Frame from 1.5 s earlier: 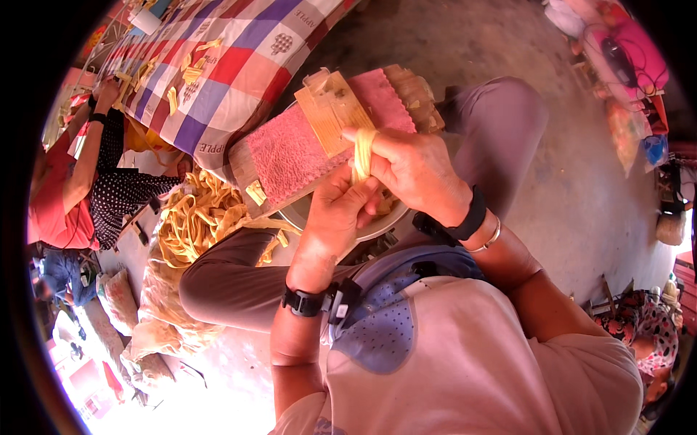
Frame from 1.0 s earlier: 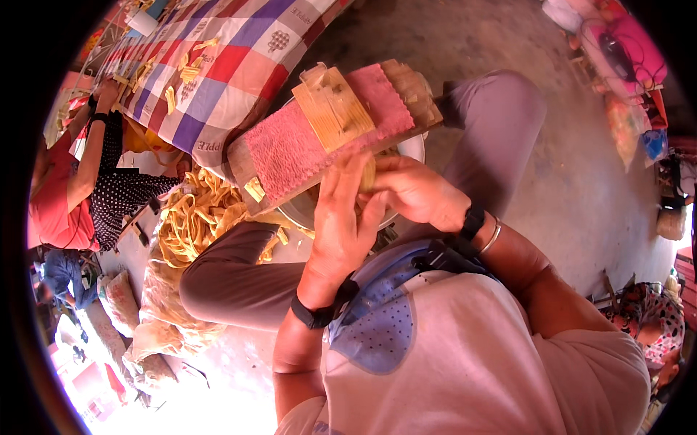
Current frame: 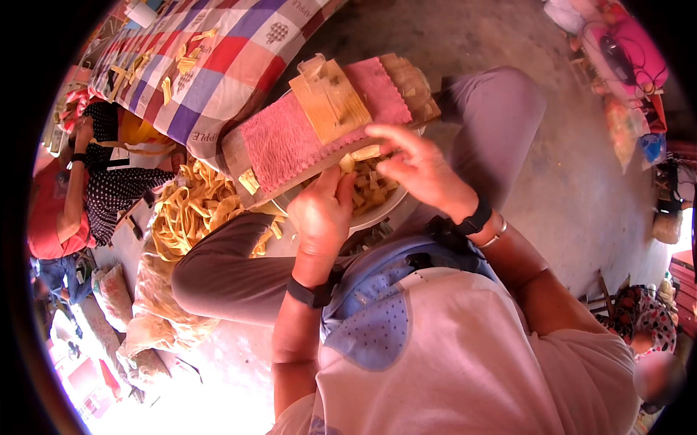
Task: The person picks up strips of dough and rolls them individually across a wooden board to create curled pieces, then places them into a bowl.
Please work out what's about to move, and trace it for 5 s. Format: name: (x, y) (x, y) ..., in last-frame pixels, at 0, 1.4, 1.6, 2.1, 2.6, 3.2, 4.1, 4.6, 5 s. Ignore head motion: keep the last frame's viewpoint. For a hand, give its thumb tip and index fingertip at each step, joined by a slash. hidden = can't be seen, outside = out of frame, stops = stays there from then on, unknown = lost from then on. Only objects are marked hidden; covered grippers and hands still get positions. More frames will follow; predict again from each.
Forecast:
long yellow dough strip: (354, 160) (358, 173) (294, 145) (330, 114) (293, 119) (342, 186) (366, 163) (364, 180) (358, 179)
left hand: (349, 178)/(340, 173) (330, 175)/(335, 176) (277, 156)/(284, 152) (312, 125)/(314, 123) (284, 121)/(282, 120) (332, 160)/(341, 173) (367, 176)/(365, 142) (355, 187)/(364, 189) (343, 192)/(340, 188)
right hand: (380, 161)/(369, 134) (391, 168)/(387, 162) (406, 113)/(394, 108) (354, 99)/(352, 104) (369, 100)/(371, 102) (360, 177)/(356, 184) (365, 159)/(347, 163) (370, 153)/(367, 146) (383, 183)/(378, 164)

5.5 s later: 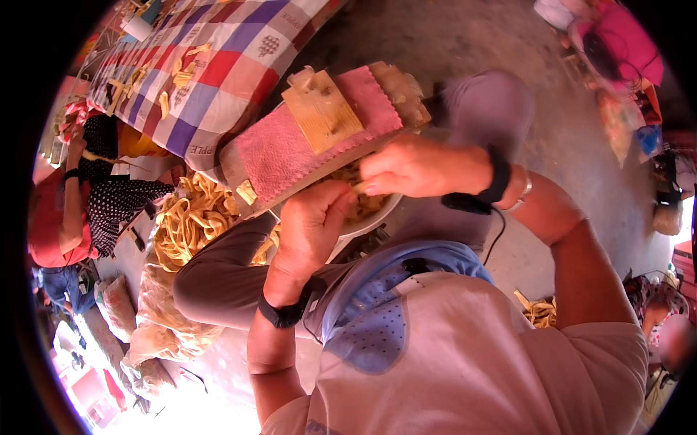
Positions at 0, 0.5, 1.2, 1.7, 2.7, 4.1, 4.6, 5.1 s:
long yellow dough strip: (358, 188) (315, 116) (342, 184) (352, 161) (359, 155) (368, 178) (319, 121) (303, 146)
left hand: (355, 198)/(354, 195) (296, 126)/(297, 123) (332, 167)/(336, 174) (358, 183)/(363, 180) (359, 166)/(351, 156) (355, 192)/(361, 192) (299, 133)/(303, 134) (293, 153)/(294, 150)
right hand: (379, 194)/(375, 186) (339, 102)/(342, 98) (347, 177)/(343, 179) (357, 162)/(345, 142) (360, 169)/(348, 161) (374, 191)/(369, 182) (345, 106)/(339, 109) (356, 131)/(350, 127)

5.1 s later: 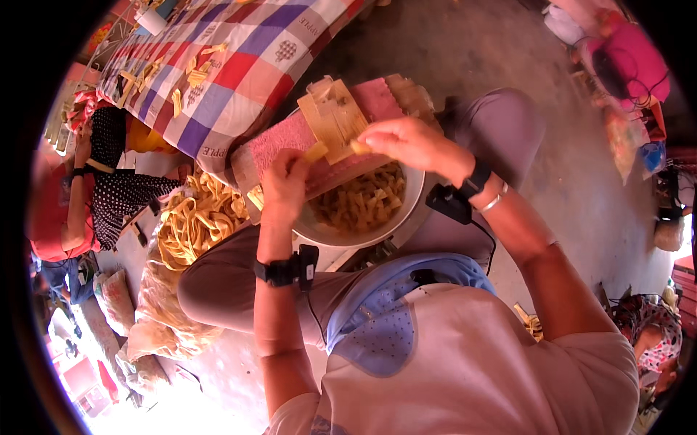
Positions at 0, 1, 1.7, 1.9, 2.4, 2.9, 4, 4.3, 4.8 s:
long yellow dough strip: (315, 153) (355, 159) (362, 195) (364, 177) (368, 187) (370, 206) (368, 189) (364, 174) (331, 125)
left hand: (304, 160)/(305, 157) (347, 179)/(348, 170) (363, 205)/(362, 175) (372, 189)/(361, 165) (360, 188)/(377, 198) (360, 209)/(357, 206) (348, 200)/(350, 213) (346, 182)/(351, 193) (313, 135)/(315, 136)
right hand: (369, 142)/(363, 137) (355, 162)/(348, 152) (360, 193)/(342, 190) (365, 188)/(354, 184) (374, 176)/(372, 173) (376, 204)/(360, 186) (414, 177)/(430, 175) (384, 157)/(375, 153) (353, 110)/(350, 109)

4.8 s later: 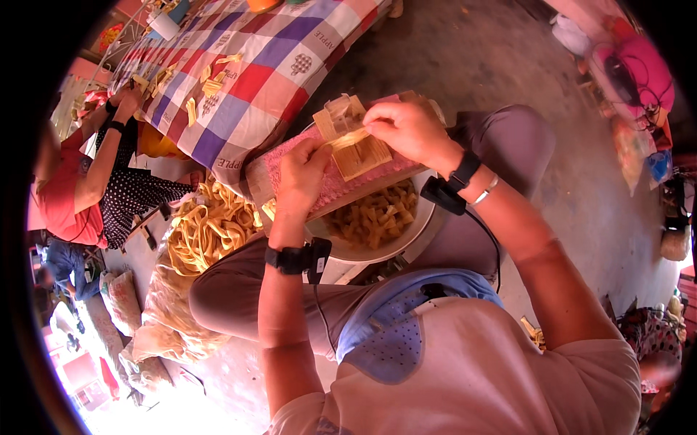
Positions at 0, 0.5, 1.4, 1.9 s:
long yellow dough strip: (346, 140) (353, 186) (377, 180) (383, 199)
left hand: (329, 149)/(330, 151) (338, 189)/(342, 195) (379, 199)/(379, 196) (390, 216)/(384, 182)
right hand: (369, 127)/(366, 125) (373, 179)/(371, 168) (378, 177)/(381, 176) (383, 203)/(375, 201)

